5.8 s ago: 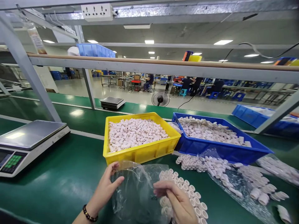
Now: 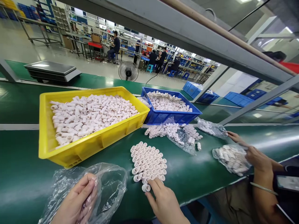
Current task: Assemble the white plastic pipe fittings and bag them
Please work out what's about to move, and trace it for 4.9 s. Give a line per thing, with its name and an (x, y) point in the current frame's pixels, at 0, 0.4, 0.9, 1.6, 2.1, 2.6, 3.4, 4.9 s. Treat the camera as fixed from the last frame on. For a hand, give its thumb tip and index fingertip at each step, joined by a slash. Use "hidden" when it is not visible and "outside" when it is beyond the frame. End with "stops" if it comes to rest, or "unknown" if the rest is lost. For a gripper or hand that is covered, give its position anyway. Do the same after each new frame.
clear plastic bag: (96, 193) (94, 195) (91, 197) (88, 199) (90, 197) (85, 196) (93, 194) (95, 193)
white plastic pipe fitting: (146, 187) (145, 186) (136, 188) (95, 197) (97, 196) hidden hidden hidden
white plastic pipe fitting: (137, 178) (137, 178) (137, 178) (136, 177) (137, 178) (104, 187) hidden hidden
left hand: (97, 178)/(95, 190) (95, 180)/(92, 193) (94, 181)/(91, 194) (85, 180)/(82, 192) (87, 179)/(85, 190) (94, 178)/(93, 189) (95, 174)/(93, 184) (102, 170)/(99, 180)
right hand: (150, 190)/(147, 183) (149, 186)/(147, 188) (143, 194)/(136, 194) (144, 178)/(139, 179) (144, 180)/(139, 181) (110, 189)/(106, 192) (143, 173)/(137, 174) (149, 162)/(145, 163)

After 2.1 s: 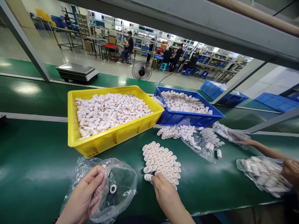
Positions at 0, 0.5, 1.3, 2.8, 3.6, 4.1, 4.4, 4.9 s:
clear plastic bag: (107, 189) (103, 187) (111, 186) (112, 185) (112, 184) (117, 183) (116, 183) (113, 183)
white plastic pipe fitting: (149, 178) (117, 181) hidden hidden hidden hidden hidden hidden
white plastic pipe fitting: hidden hidden hidden (158, 164) (123, 173) hidden hidden hidden
white plastic pipe fitting: hidden hidden hidden hidden hidden (157, 170) (155, 169) (120, 179)
left hand: (105, 171)/(103, 181) (112, 171)/(110, 182) (112, 168)/(110, 177) (119, 165)/(115, 174) (118, 167)/(115, 177) (119, 166)/(115, 176) (116, 167)/(112, 175) (117, 171)/(113, 179)
right hand: (157, 182)/(151, 182) (123, 185)/(120, 186) (156, 175)/(149, 175) (162, 164)/(158, 165) (123, 187)/(119, 187) (161, 175)/(159, 173) (161, 173)/(157, 175) (121, 189)/(118, 185)

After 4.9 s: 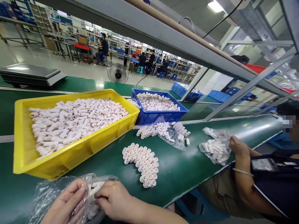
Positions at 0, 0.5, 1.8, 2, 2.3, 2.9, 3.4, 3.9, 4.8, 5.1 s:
clear plastic bag: (84, 199) (90, 197) (88, 198) (87, 199) (82, 201) (86, 199) (81, 199) (80, 199) (72, 203) (78, 201)
white plastic pipe fitting: hidden hidden (143, 179) (142, 178) (108, 192) hidden hidden hidden hidden hidden
white plastic pipe fitting: hidden hidden hidden hidden hidden (132, 159) (124, 164) hidden hidden hidden
left hand: (88, 183)/(86, 194) (90, 183)/(87, 190) (91, 180)/(87, 190) (89, 180)/(86, 190) (90, 183)/(87, 194) (85, 179)/(83, 191) (81, 179)/(79, 191) (81, 180)/(79, 191) (81, 178)/(84, 184) (78, 178)/(80, 185)
right hand: (98, 201)/(94, 199) (155, 188)/(149, 188) (152, 181)/(145, 180) (151, 180)/(144, 183) (118, 192)/(112, 196) (137, 161)/(133, 160) (131, 163)/(127, 166) (113, 170)/(107, 171) (98, 196)/(92, 199) (123, 153)/(118, 153)

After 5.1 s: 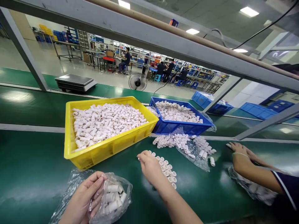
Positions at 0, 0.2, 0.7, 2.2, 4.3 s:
left hand: (105, 175)/(106, 182) (106, 175)/(107, 182) (105, 174)/(106, 181) (106, 175)/(110, 173) (112, 180)/(113, 170)
right hand: (141, 160)/(136, 159) (147, 156)/(143, 156) (147, 157)/(143, 158) (150, 155)/(148, 157) (130, 190)/(126, 192)

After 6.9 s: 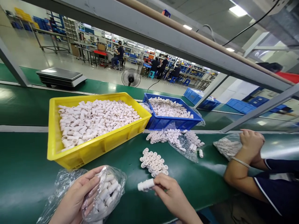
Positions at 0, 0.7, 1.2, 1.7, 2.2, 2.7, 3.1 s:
white plastic pipe fitting: hidden (145, 164) (144, 166) (108, 180) hidden hidden hidden
white plastic pipe fitting: hidden hidden hidden (141, 170) (141, 170) (138, 171) (130, 179)
right hand: (155, 185)/(152, 190) (151, 166)/(146, 165) (151, 167)/(147, 170) (113, 187)/(105, 185) (152, 160)/(150, 162) (141, 175)/(140, 176) (131, 185)/(132, 185)

